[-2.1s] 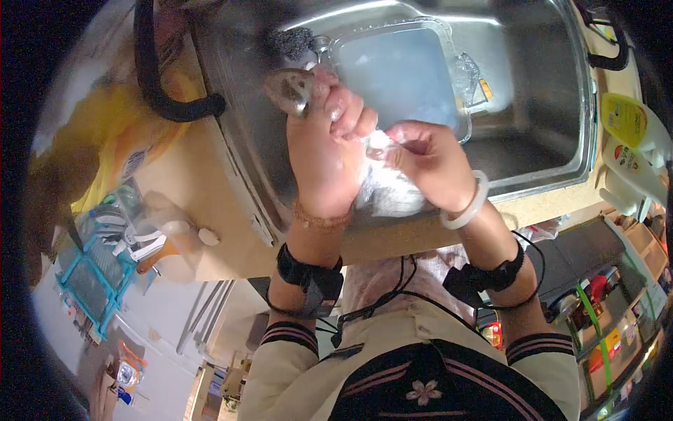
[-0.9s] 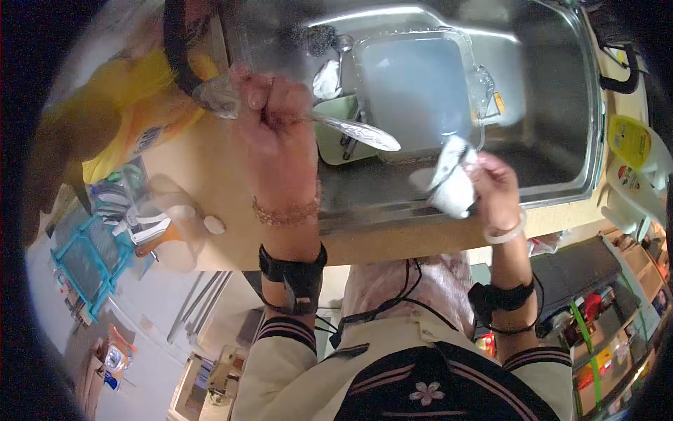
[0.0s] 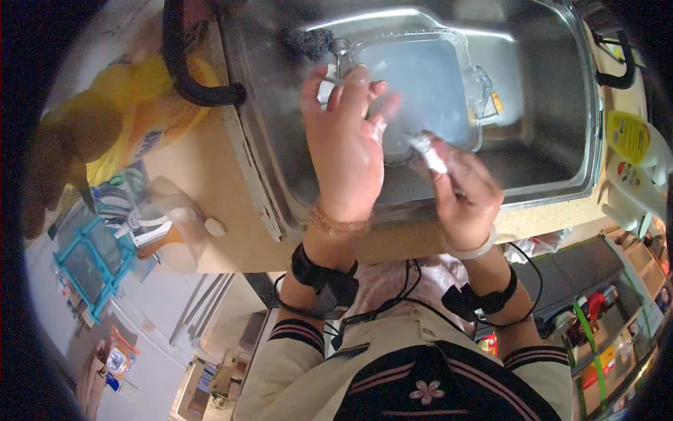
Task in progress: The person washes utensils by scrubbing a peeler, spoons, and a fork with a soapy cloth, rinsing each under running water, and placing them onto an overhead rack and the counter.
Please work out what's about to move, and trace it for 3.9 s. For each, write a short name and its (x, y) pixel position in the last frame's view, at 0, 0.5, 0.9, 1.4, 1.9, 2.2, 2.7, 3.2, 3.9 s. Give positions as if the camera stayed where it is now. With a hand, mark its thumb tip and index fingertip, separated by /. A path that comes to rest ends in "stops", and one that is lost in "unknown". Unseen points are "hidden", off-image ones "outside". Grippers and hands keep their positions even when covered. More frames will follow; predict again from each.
white and gray dishcloth: (428, 154) (470, 146) (454, 104) (446, 128) (487, 123) (472, 131) (460, 158) (466, 157) (467, 136)
metal spoon with ornate handle: (371, 129) (400, 137) (394, 117) (395, 129) (383, 109) (382, 108) (396, 111) (399, 122) (435, 148)
left hand: (348, 77)/(338, 67) (387, 96)/(395, 74) (384, 98)/(396, 80) (421, 113)/(419, 103) (373, 78)/(406, 65) (353, 77)/(388, 54) (358, 87)/(349, 56) (353, 115)/(335, 87) (411, 166)/(422, 151)
right hand: (432, 168)/(432, 147) (492, 133)/(482, 121) (504, 124)/(498, 107) (494, 140)/(495, 111) (493, 128)/(501, 127) (489, 138)/(498, 141) (469, 130)/(461, 125) (473, 129)/(460, 119) (487, 110)/(480, 101)

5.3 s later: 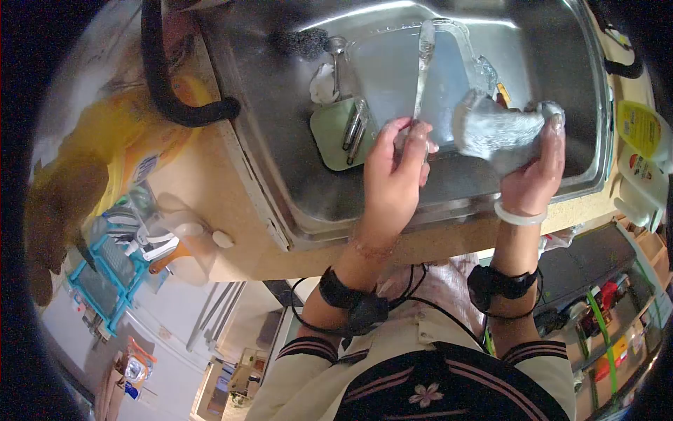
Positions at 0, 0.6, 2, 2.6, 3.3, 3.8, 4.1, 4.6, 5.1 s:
white and gray dishcloth: (500, 128) (472, 114) (430, 165) (437, 138) (471, 87) (560, 112) (541, 119) (478, 199) (556, 178)
metal spoon with ornate handle: (420, 97) (435, 132) (427, 122) (420, 131) (421, 135) (381, 111) (334, 138) (365, 133) (454, 181)
left hand: (426, 132)/(425, 126) (430, 175)/(433, 155) (416, 186)/(423, 178) (416, 194)/(419, 185) (412, 193)/(417, 195) (398, 166)/(433, 152) (396, 171)/(405, 149) (482, 224)/(483, 183) (501, 186)/(510, 169)
right hand: (553, 125)/(539, 104) (483, 129)/(471, 95) (454, 162)/(433, 140) (458, 146)/(439, 122) (490, 92)/(477, 66) (569, 120)/(583, 102) (587, 152)/(586, 126) (500, 249)/(534, 200) (544, 203)/(543, 158)

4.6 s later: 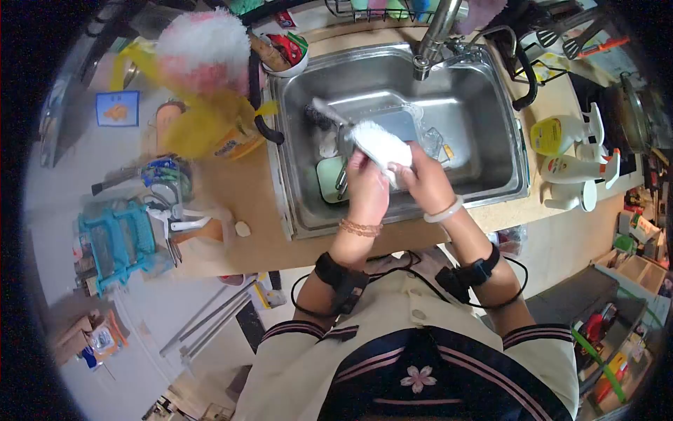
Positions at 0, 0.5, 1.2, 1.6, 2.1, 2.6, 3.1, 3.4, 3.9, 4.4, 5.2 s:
white and gray dishcloth: (381, 145) (420, 143) (419, 138) (435, 146) (407, 174) (446, 176) (572, 196) (580, 175) (474, 106) (430, 137) (412, 164)
metal spoon with ornate handle: (347, 123) (373, 142) (382, 140) (377, 146) (369, 133) (336, 147) (334, 157) (345, 152) (345, 130) (378, 122) (374, 135)
left hand: (383, 152)/(380, 138) (390, 143)/(394, 139) (394, 143)/(397, 142) (389, 143)/(391, 142) (379, 142)/(389, 139) (342, 146)/(352, 146) (341, 161)/(352, 163) (353, 157)/(361, 158) (355, 131)/(362, 128) (392, 124)/(398, 121) (386, 133)/(389, 128)
right hand: (396, 166)/(404, 146) (413, 150)/(414, 139) (419, 145)/(421, 137) (432, 140)/(431, 139) (418, 199)/(410, 184) (470, 175)/(454, 158) (549, 240)/(572, 195) (555, 210)/(578, 188) (490, 109)/(476, 91) (433, 122)/(430, 119) (416, 152)/(414, 141)

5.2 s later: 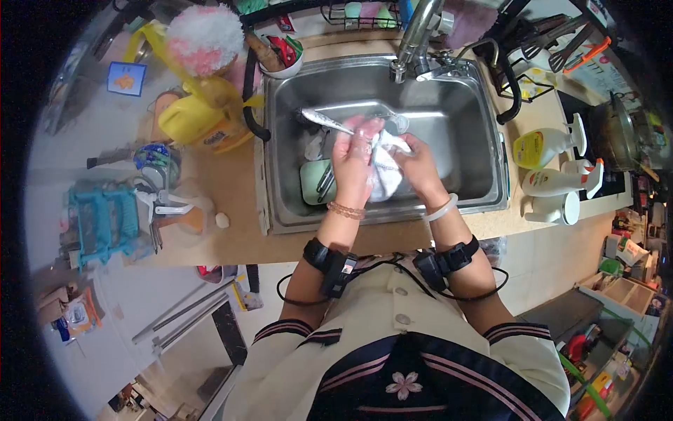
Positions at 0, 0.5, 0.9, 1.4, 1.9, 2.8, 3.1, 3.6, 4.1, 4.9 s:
white and gray dishcloth: (386, 163) (406, 152) (441, 88) (445, 89) (446, 90) (477, 160) (475, 167) (462, 167) (449, 171) (437, 93)
metal spoon with ornate handle: (348, 131) (372, 142) (376, 122) (385, 106) (372, 108) (415, 111) (418, 103) (398, 86) (396, 89) (392, 93)
left hand: (360, 129)/(363, 125) (355, 137)/(361, 131) (349, 123)/(356, 120) (361, 103)/(366, 102) (348, 107)/(351, 105) (398, 103)/(400, 103) (405, 95)/(406, 94) (385, 78)/(385, 74) (390, 108)/(399, 99) (391, 135)/(416, 126)
right hand: (390, 152)/(389, 141) (413, 142)/(421, 134) (452, 77)/(446, 61) (451, 77)/(444, 69) (454, 80)/(446, 67) (492, 159)/(495, 147) (488, 167)/(492, 154) (475, 166)/(478, 153) (466, 164)/(465, 158) (448, 65)/(450, 70)

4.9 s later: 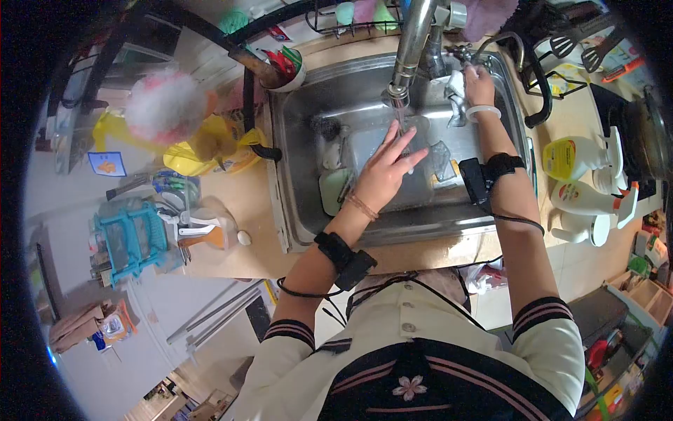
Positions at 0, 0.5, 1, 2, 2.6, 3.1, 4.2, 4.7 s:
white and gray dishcloth: (456, 97) (449, 172) (425, 168) (419, 161) (460, 182) (461, 190) (413, 191) (427, 192)
metal spoon with ornate handle: (399, 114) (399, 121) (388, 117) (368, 110) (416, 145) (403, 138) (218, 238) hidden
left hand: (400, 163)/(427, 152) (398, 157)/(420, 147) (407, 124)/(423, 105) (365, 110)/(363, 103) (414, 138)/(413, 131) (406, 143)/(407, 136) (217, 246)/(216, 244) (195, 233)/(194, 226)
right hand: (466, 65)/(469, 68) (440, 134)/(433, 144) (417, 137)/(416, 134) (399, 134)/(395, 132) (454, 155)/(448, 159) (453, 171)/(454, 166) (432, 173)/(422, 169) (446, 194)/(440, 182)

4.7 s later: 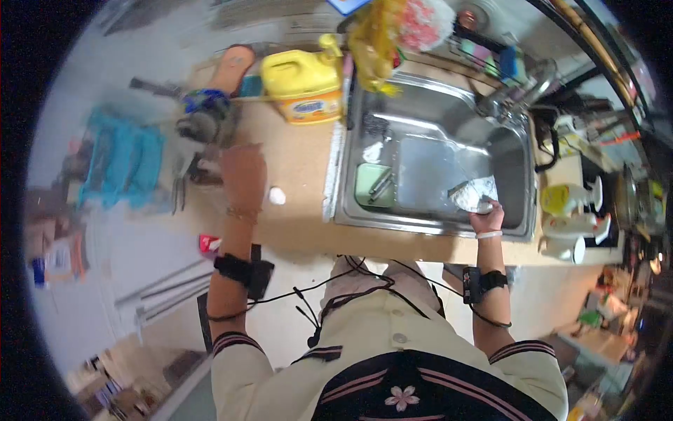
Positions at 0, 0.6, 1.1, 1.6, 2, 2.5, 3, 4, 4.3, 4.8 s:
white and gray dishcloth: (473, 195) (525, 234) (520, 215) (508, 149) (513, 125) (479, 141) (460, 144) (474, 146) (467, 155) (459, 170)
round metal spoon with plain handle: hidden hidden hidden (429, 162) (444, 158) (462, 155) (461, 163) (466, 171) (467, 176) (455, 152)
small thin metal fork: hidden hidden hidden hidden hidden hidden hidden (445, 160) (425, 171) hidden
left hand: (259, 155)/(257, 148) (429, 183)/(421, 181) (417, 192)/(415, 191) (435, 169)/(430, 166) (448, 170)/(444, 163) (460, 171)/(460, 166) (457, 175)/(460, 172) (446, 161)/(449, 164) (428, 170)/(429, 171) (462, 148)/(455, 149)
right hand: (490, 198)/(484, 190) (540, 238)/(536, 230) (532, 216)/(528, 210) (513, 151)/(512, 148) (516, 121)/(516, 125) (505, 136)/(487, 125) (467, 143)/(465, 140) (485, 144)/(479, 141) (477, 156)/(473, 152) (460, 155)/(457, 157)

